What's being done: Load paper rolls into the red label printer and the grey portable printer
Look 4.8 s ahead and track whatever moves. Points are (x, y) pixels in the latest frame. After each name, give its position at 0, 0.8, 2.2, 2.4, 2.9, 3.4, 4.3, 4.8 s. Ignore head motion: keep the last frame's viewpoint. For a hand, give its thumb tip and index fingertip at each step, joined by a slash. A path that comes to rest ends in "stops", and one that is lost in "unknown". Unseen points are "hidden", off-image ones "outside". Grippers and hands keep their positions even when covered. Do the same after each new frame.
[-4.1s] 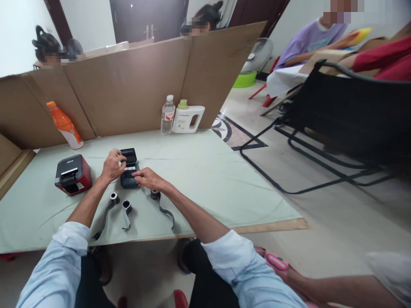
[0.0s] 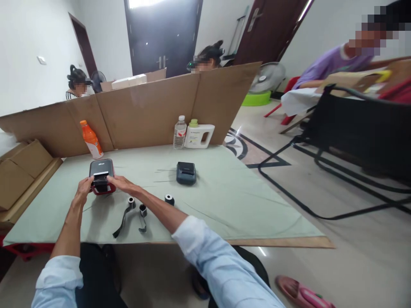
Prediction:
red label printer: (102, 177) (145, 178) (145, 182) (145, 180) stops
left hand: (97, 174)/(97, 180) (136, 179)/(136, 176) (132, 188)/(136, 182) (132, 188)/(136, 181) (133, 176)/(139, 163) unknown

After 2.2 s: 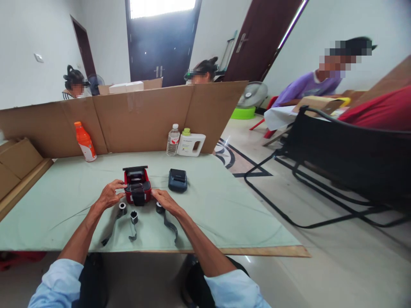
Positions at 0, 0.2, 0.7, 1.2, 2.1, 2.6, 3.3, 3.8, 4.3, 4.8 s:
white paper roll with long dark tail: (136, 178) (136, 178) (136, 178) (137, 183) (135, 174) (137, 173) (137, 172) (145, 176) (146, 180) (144, 184)
left hand: (124, 194)/(129, 188) (124, 194)/(128, 187) (126, 182)/(132, 169) unknown
right hand: (150, 190)/(152, 200) (150, 190)/(152, 200) (149, 190)/(145, 195) (149, 189)/(146, 180) (137, 169)/(137, 166) (136, 166)/(136, 165) (145, 172)/(144, 168) (143, 181)/(142, 174) (144, 188)/(140, 175) (141, 192)/(140, 181)

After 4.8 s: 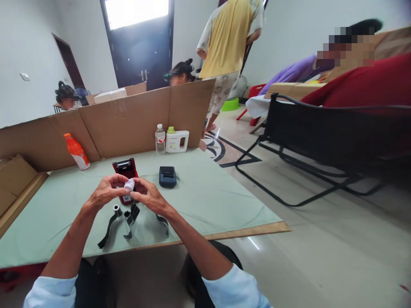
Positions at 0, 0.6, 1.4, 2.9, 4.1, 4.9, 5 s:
white paper roll with long dark tail: (130, 186) (134, 189) (136, 187) (135, 189) (131, 188) (120, 171) (114, 171)
left hand: (133, 190)/(130, 183) (133, 199)/(139, 179) (137, 197)/(137, 171) (137, 201)/(143, 177) (134, 200)/(135, 174) (116, 177)/(122, 166) (109, 174)/(114, 163)
right hand: (129, 193)/(128, 183) (136, 190)/(133, 195) (141, 186)/(133, 192) (134, 185)/(134, 192) (135, 184)/(131, 196) (119, 170)/(122, 179) (114, 176)/(116, 182)

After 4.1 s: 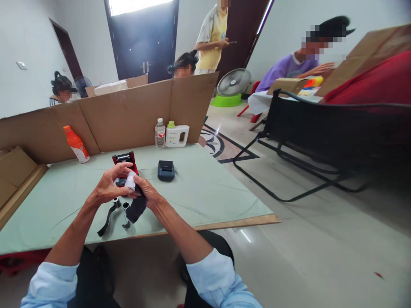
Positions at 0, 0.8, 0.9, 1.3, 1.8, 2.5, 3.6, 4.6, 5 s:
white paper roll with long dark tail: (130, 180) (119, 163) (113, 163) (120, 191) (138, 199) stops
thin paper roll with dark tail: (117, 203) (117, 203) (117, 203) (117, 203) (117, 203) (117, 199) (126, 169) (126, 173) (127, 176)
left hand: (133, 191)/(135, 166) (115, 169)/(121, 159) (108, 166)/(113, 156) (111, 191)/(124, 187) (136, 200)/(139, 202) (115, 202)/(123, 196) (125, 170)/(125, 168) (125, 172)/(128, 171) (128, 174)/(129, 179)
right hand: (134, 176)/(130, 187) (118, 162)/(121, 171) (113, 167)/(116, 173) (122, 213)/(121, 208) (142, 232)/(141, 216) (153, 220)/(153, 232) (130, 178)/(131, 170) (132, 186)/(128, 182) (132, 186)/(128, 182)

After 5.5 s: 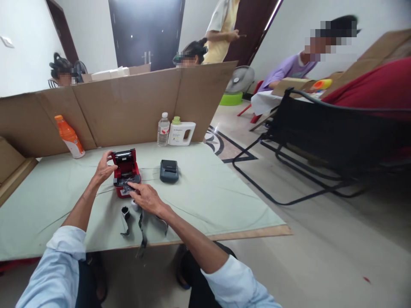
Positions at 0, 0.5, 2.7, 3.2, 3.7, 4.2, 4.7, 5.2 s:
grey portable printer: (169, 171) (169, 171) (169, 171) (169, 171) (169, 171) (168, 168) (130, 176) (129, 179)
red label printer: (127, 178) (127, 180) (82, 181) stops
left hand: (115, 166)/(114, 152) (117, 184)/(120, 172) (81, 192)/(73, 177) (80, 189)/(81, 177) (148, 181)/(149, 171) (161, 178)/(163, 173) (124, 190)/(127, 179) (123, 190)/(123, 182)

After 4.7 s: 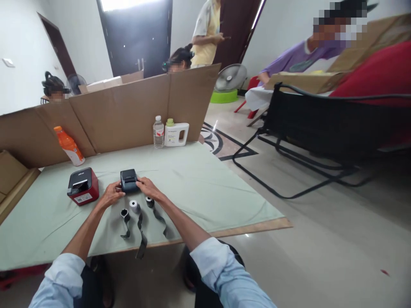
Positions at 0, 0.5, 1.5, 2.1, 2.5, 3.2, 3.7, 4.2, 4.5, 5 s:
left hand: (124, 194)/(127, 183) (123, 194)/(123, 186) (125, 197)/(123, 183) (127, 197)/(125, 188) (129, 198)/(127, 192) (127, 197)/(127, 188) (126, 197)/(126, 188) (122, 190)/(128, 187) (122, 191)/(128, 190) (123, 185)/(124, 185)
right hand: (136, 182)/(135, 185) (138, 182)/(137, 186) (140, 188)/(139, 190) (139, 187)/(137, 189) (140, 189)/(139, 190) (140, 188)/(138, 190) (140, 188)/(139, 187) (140, 190)/(139, 184) stops

